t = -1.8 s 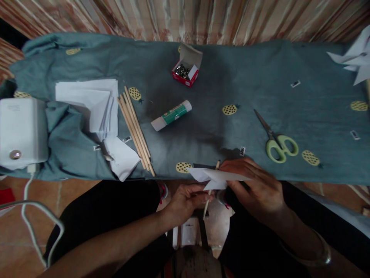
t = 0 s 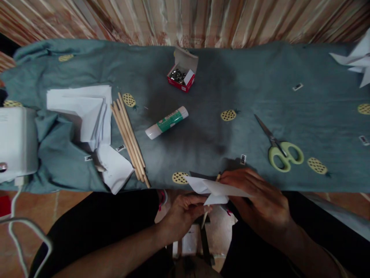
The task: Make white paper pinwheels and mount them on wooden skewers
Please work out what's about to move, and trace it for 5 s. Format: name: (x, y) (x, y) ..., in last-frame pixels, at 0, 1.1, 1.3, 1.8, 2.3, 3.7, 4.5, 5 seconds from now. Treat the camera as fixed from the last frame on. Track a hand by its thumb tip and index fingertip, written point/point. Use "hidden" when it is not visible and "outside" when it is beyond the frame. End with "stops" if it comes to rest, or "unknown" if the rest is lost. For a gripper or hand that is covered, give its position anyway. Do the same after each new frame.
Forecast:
white paper pinwheel on a wooden skewer: (215, 189) (215, 190) (215, 190) (215, 179) stops
left hand: (217, 210)/(219, 208) (219, 212)/(220, 209) (220, 212)/(221, 207) (220, 221)/(219, 215) (224, 241)/(220, 216) (228, 242)/(223, 219) (229, 243)/(224, 219) (225, 246)/(221, 220)
right hand: (231, 190)/(220, 185) (231, 190)/(219, 185) (230, 188)/(219, 185) (221, 180)/(217, 179) (217, 176)/(218, 175) (216, 184)/(221, 175) (215, 182)/(221, 171) (215, 181)/(222, 171)

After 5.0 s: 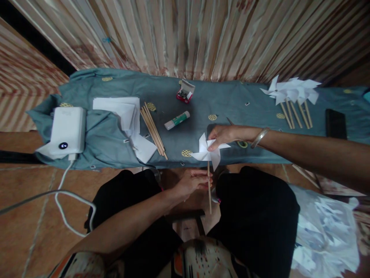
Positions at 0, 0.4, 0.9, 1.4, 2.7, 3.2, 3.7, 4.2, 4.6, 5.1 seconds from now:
white paper pinwheel on a wooden skewer: (208, 151) (207, 151) (208, 151) (215, 143) (220, 104) (220, 103) (220, 103) (218, 100) (236, 104) (234, 103)
left hand: (216, 180)/(213, 176) (216, 179)/(213, 177) (219, 179)/(215, 176) (224, 172)/(219, 168) (225, 132)/(223, 131) (220, 132)/(221, 128) (223, 130)/(221, 130) (219, 130)/(220, 127) (230, 135)/(227, 133) (223, 140)/(218, 139)
right hand: (208, 153)/(211, 151) (209, 152)/(212, 150) (207, 154)/(212, 149) (216, 139)/(214, 139) (227, 119)/(225, 119) (228, 116)/(227, 122) (221, 122)/(221, 127) (224, 124)/(222, 127) (225, 130)/(221, 128) (227, 130)/(222, 128)

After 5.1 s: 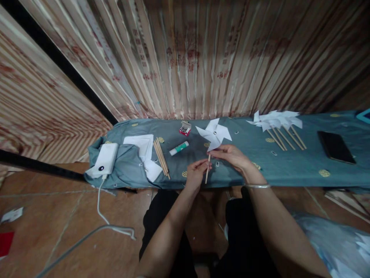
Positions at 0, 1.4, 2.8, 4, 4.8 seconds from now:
right hand: (210, 153)/(210, 152) (216, 139)/(219, 143) (228, 133)/(228, 136) (217, 141)/(219, 145) (211, 143)/(212, 147)

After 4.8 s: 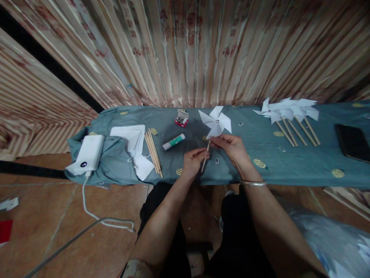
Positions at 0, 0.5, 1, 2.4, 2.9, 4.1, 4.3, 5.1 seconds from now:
right hand: (211, 138)/(212, 142) (238, 124)/(239, 127) (234, 125)/(236, 130) (222, 133)/(225, 136) (217, 135)/(220, 139) (227, 127)/(229, 133) (227, 127)/(230, 135) (222, 131)/(226, 137)

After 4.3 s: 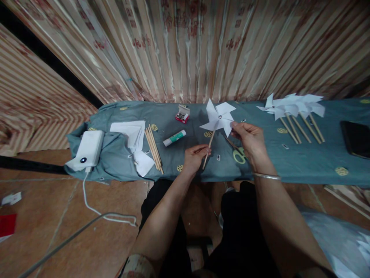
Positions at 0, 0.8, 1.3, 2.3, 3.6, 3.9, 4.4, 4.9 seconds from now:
right hand: (230, 123)/(232, 131) (225, 127)/(228, 133) (221, 128)/(222, 135) (237, 122)/(238, 125) (228, 127)/(231, 129) (224, 129)/(227, 132) (219, 131)/(223, 138) (216, 132)/(221, 140)

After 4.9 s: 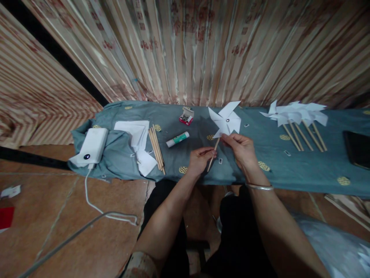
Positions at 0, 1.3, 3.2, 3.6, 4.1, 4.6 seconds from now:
white paper pinwheel on a wooden skewer: (226, 121) (248, 103) (268, 113) stops
left hand: (218, 151)/(215, 149) (220, 152)/(220, 150) (224, 161)/(226, 159) (221, 171)/(217, 179) unknown
right hand: (221, 135)/(224, 143) (240, 133)/(244, 136) (264, 136)/(269, 136) (220, 148)/(220, 148) (193, 162)/(191, 162) (179, 153)/(176, 156)

